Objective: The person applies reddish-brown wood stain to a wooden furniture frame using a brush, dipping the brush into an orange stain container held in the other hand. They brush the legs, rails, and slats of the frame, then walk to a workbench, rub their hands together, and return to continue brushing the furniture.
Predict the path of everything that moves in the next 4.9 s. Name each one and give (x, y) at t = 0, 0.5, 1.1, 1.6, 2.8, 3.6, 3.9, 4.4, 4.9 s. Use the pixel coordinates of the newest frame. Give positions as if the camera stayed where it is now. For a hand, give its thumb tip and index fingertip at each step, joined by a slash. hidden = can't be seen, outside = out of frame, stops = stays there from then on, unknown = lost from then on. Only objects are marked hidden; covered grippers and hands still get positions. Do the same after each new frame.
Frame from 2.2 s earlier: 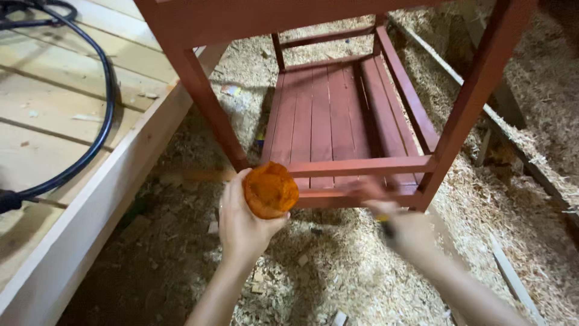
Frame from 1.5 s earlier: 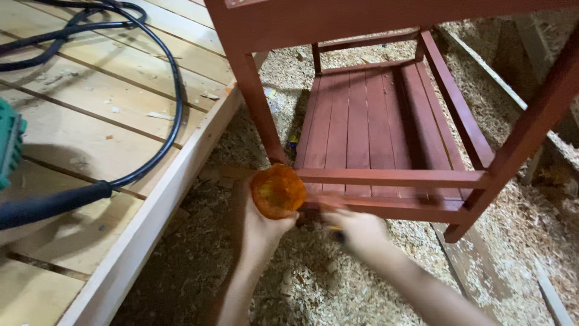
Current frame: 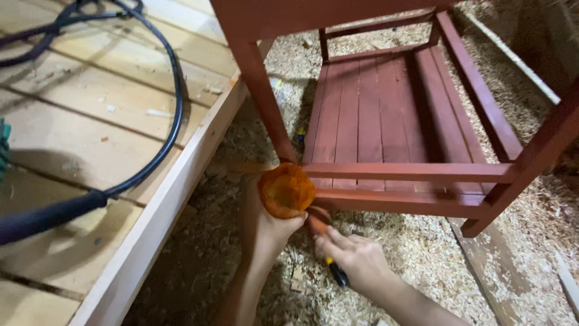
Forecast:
orange plastic stain container: (286, 191) (296, 189) (276, 193) (290, 184) (356, 143) (433, 156) outside hidden hidden
paintbrush with yellow and black handle: (327, 252) (392, 237) (368, 234) (465, 202) (486, 174) (560, 224) outside hidden hidden
left hand: (308, 211)/(272, 172) (316, 212)/(281, 171) (300, 216)/(264, 177) (313, 209)/(272, 166) (376, 177)/(319, 109) (459, 197)/(402, 107) outside/(528, 13) unknown
right hand: (331, 252)/(318, 236) (392, 241)/(385, 220) (364, 242)/(365, 221) (443, 206)/(449, 185) (479, 162)/(485, 150) (531, 205)/(538, 188) outside unknown

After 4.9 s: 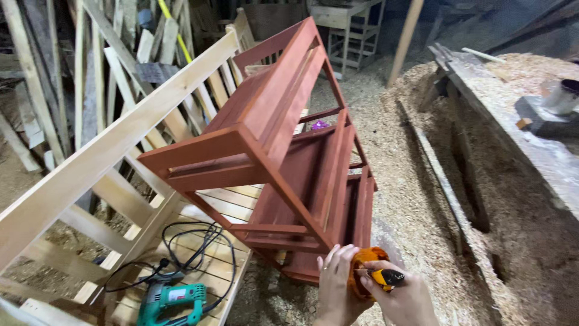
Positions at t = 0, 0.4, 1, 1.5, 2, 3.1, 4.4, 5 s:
orange plastic stain container: (367, 271) (423, 263) (475, 206) (478, 163) (447, 131) (353, 114) (401, 110) (450, 112)
paintbrush with yellow and black handle: (377, 275) (434, 273) (504, 210) (502, 162) (449, 123) (365, 93) (418, 92) (469, 94)
reddish-brown wooden shelf rack: (285, 168) (285, 168) (285, 168) (285, 168) (285, 168) (285, 168) (293, 165) (320, 165)
left hand: (376, 290)/(354, 248) (425, 284)/(411, 240) (485, 225)/(462, 183) (493, 177)/(466, 148) (462, 143)/(433, 121) (350, 119)/(314, 108) (277, 141)/(263, 158) (339, 148)/(318, 171)
right hand: (364, 277)/(369, 268) (418, 276)/(424, 260) (488, 212)/(490, 200) (491, 170)/(489, 160) (463, 125)/(460, 115) (358, 128)/(357, 102) (401, 124)/(406, 98) (449, 128)/(454, 102)

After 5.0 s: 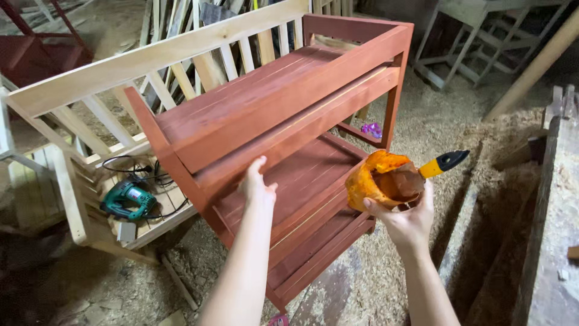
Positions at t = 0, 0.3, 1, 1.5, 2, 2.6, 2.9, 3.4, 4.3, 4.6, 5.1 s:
orange plastic stain container: (384, 183) (402, 218) outside outside outside outside outside outside outside outside outside
paintbrush with yellow and black handle: (424, 172) (446, 212) outside outside outside outside outside outside outside outside outside
reddish-brown wooden shelf rack: (289, 168) (301, 170) (423, 296) stops
left hand: (262, 157)/(249, 170) (283, 183)/(263, 190) outside/(485, 315) outside outside outside outside outside outside outside outside
right hand: (365, 201)/(401, 173) (377, 232)/(422, 208) outside outside outside outside outside outside outside outside outside

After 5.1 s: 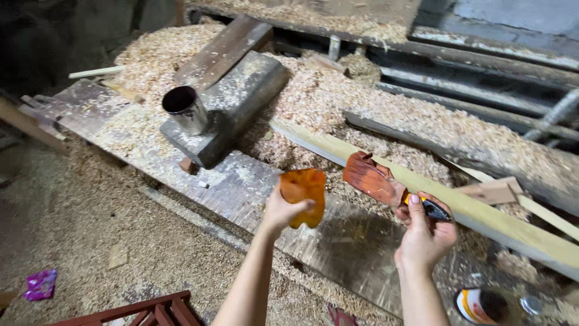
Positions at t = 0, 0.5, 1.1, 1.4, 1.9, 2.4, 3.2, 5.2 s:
orange plastic stain container: (303, 197) (356, 192) (375, 233) (390, 232) (379, 248) (370, 247) stops
paintbrush with yellow and black handle: (403, 197) (472, 232) (493, 220) (468, 229) (386, 222) (371, 221) stops
labelled glass stain bottle: (489, 306) (489, 306) (489, 306) (489, 306) (489, 306) (489, 306) (489, 306) (516, 318)
small silver bottle cap: (531, 304) (531, 304) (531, 304) (531, 304) (531, 304) (531, 304) (531, 304) (511, 290)
left hand: (309, 200)/(297, 179) (357, 208)/(331, 178) (375, 251)/(351, 213) (401, 249)/(367, 212) (389, 259)/(356, 230) (377, 270)/(334, 252) (485, 172)/(464, 159) (508, 290)/(470, 265)
right hand: (417, 198)/(425, 195) (485, 236)/(497, 234) (494, 224)/(503, 216) (462, 228)/(467, 214) (415, 216)/(413, 197) (434, 217)/(434, 210) (490, 189)/(462, 183) (473, 276)/(458, 268)

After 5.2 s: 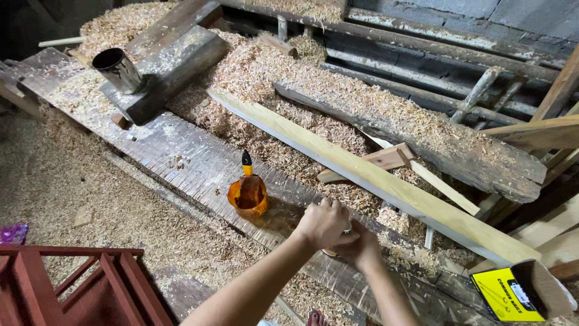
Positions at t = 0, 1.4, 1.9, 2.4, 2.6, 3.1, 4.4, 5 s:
labelled glass stain bottle: (336, 247) (282, 199) (272, 197) stops
small silver bottle cap: (346, 229) (218, 203) (216, 201) (223, 195) (231, 193) (241, 181) hidden hidden
left hand: (357, 235)/(336, 216) (228, 203)/(222, 200) (226, 199)/(214, 194) (232, 196)/(222, 188) (240, 195)/(232, 188) (245, 181)/(243, 178) (225, 172)/(220, 178) (242, 185)/(239, 190)
right hand: (340, 226)/(335, 222) (292, 217)/(288, 180) (290, 212)/(281, 180) (286, 212)/(282, 177) (277, 216)/(280, 180) (278, 215)/(275, 180) (289, 215)/(284, 178) (275, 215)/(279, 181)

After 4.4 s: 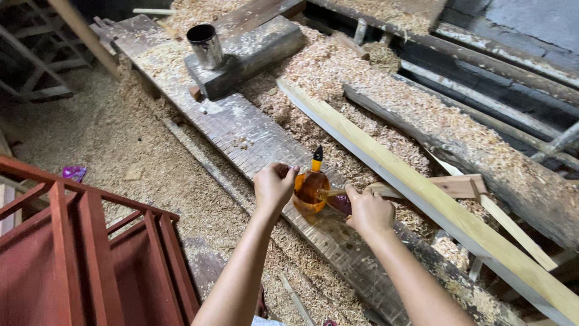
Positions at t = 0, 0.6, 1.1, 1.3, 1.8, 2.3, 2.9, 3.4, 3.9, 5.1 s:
orange plastic stain container: (310, 193) (310, 193) (310, 193) (310, 193) (310, 193) (310, 193) (310, 193) (306, 194) (264, 215) outside
paintbrush with yellow and black handle: (316, 167) (316, 167) (316, 167) (316, 167) (316, 167) (316, 167) (315, 169) (314, 170) (273, 209) outside
labelled glass stain bottle: (340, 202) (339, 201) (345, 215) (366, 228) (383, 244) (372, 232) (372, 232) (372, 232) (372, 232) hidden
small silver bottle cap: hidden hidden hidden (361, 199) (391, 225) (389, 219) (389, 219) (389, 219) (389, 219) hidden
left hand: (297, 167)/(289, 171) (307, 183)/(301, 186) (336, 189)/(326, 184) (368, 203)/(364, 197) (394, 236)/(389, 219) (370, 234)/(361, 207) (323, 212)/(282, 189) (321, 201)/(289, 177) (287, 221)/(249, 199) outside
right hand: (349, 224)/(351, 186) (335, 221)/(344, 187) (339, 225)/(350, 196) (349, 240)/(357, 213) (406, 228)/(406, 205) (380, 169)/(396, 148) (368, 180)/(372, 169) (343, 191)/(340, 169) (271, 216)/(271, 200) outside

